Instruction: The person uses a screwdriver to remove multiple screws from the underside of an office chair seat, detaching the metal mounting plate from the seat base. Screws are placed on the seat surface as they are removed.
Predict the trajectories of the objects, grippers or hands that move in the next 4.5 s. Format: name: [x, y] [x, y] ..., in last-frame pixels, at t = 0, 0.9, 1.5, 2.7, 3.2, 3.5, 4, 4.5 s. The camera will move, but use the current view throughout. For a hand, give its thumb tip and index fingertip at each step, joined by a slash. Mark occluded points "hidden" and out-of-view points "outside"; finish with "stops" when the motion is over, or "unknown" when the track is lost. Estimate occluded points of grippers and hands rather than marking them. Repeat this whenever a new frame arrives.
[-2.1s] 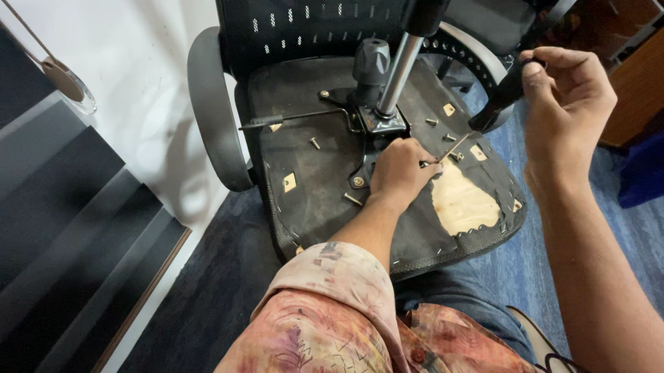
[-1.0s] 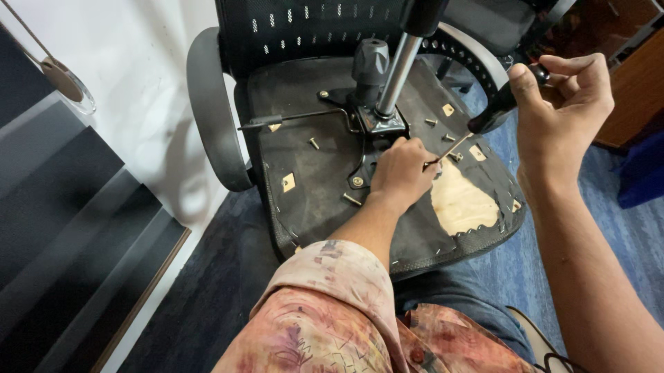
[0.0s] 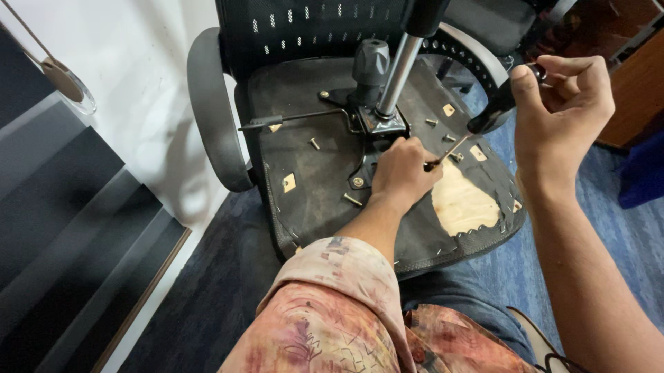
right hand: [520, 69]/[544, 70] [519, 70]/[542, 73] [534, 59]/[540, 68] [531, 65]/[546, 75] [532, 64]/[544, 69] [539, 62]/[548, 72] [533, 57]/[547, 74] [540, 66]/[548, 70]

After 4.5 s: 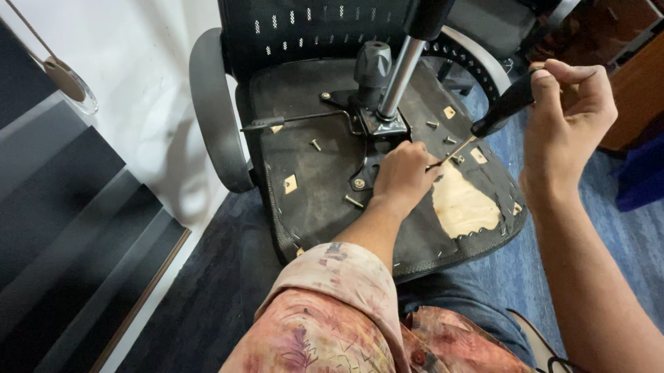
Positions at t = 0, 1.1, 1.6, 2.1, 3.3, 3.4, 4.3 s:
right hand: [542, 68]/[550, 73] [526, 70]/[548, 78] [526, 70]/[546, 81] [537, 70]/[552, 78] [520, 59]/[543, 71] [538, 55]/[541, 67] [531, 58]/[543, 60]

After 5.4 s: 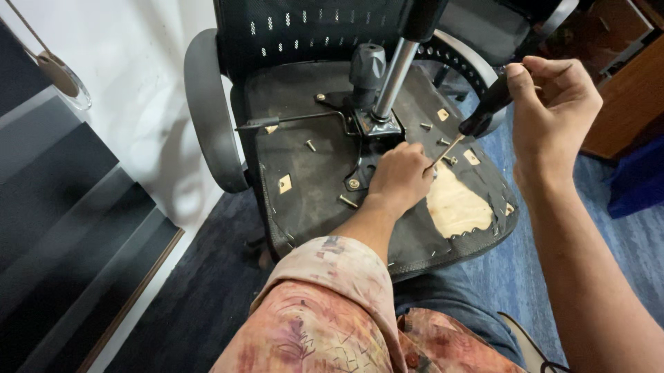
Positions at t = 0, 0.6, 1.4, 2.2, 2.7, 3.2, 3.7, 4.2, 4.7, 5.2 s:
right hand: [515, 69]/[525, 71] [503, 64]/[512, 60] [509, 63]/[515, 67] [491, 75]/[507, 67] [501, 78]/[510, 67] [506, 75]/[517, 74] [502, 73]/[512, 70] [501, 70]/[515, 72] [509, 66]/[516, 71] [505, 75]/[508, 66]

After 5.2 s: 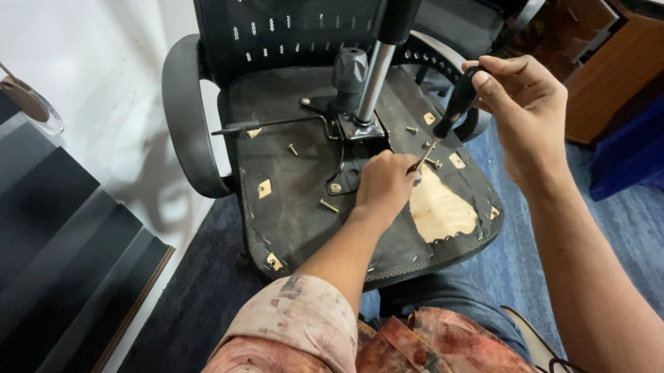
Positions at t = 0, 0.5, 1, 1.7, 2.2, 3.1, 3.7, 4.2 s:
right hand: [480, 77]/[482, 68] [475, 73]/[485, 71] [479, 68]/[492, 72] [481, 82]/[495, 80] [478, 73]/[496, 78] [488, 75]/[501, 78] [494, 83]/[500, 81] [492, 82]/[497, 80]

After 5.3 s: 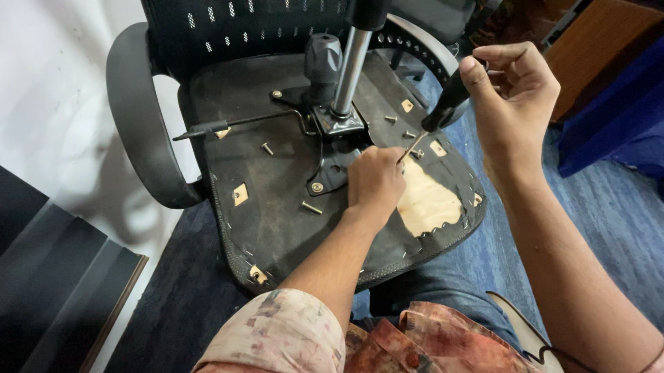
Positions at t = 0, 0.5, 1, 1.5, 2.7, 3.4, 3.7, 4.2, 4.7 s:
right hand: [463, 55]/[476, 53] [456, 54]/[472, 53] [447, 71]/[460, 52] [441, 69]/[462, 55] [458, 65]/[463, 47] [459, 75]/[471, 51] [447, 65]/[459, 45] [445, 71]/[457, 47] [453, 71]/[469, 48]

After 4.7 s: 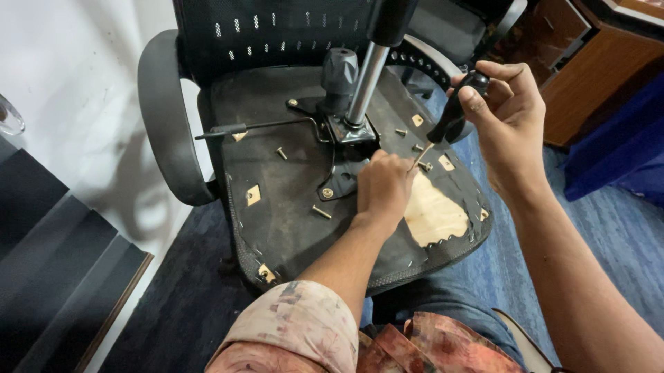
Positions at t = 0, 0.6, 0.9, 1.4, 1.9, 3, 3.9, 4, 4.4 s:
right hand: [465, 91]/[481, 71] [459, 90]/[470, 71] [462, 88]/[476, 68] [461, 85]/[479, 74] [465, 91]/[479, 78] [457, 85]/[471, 67] [454, 74]/[467, 68] [459, 73]/[470, 67] [471, 77]/[488, 84]

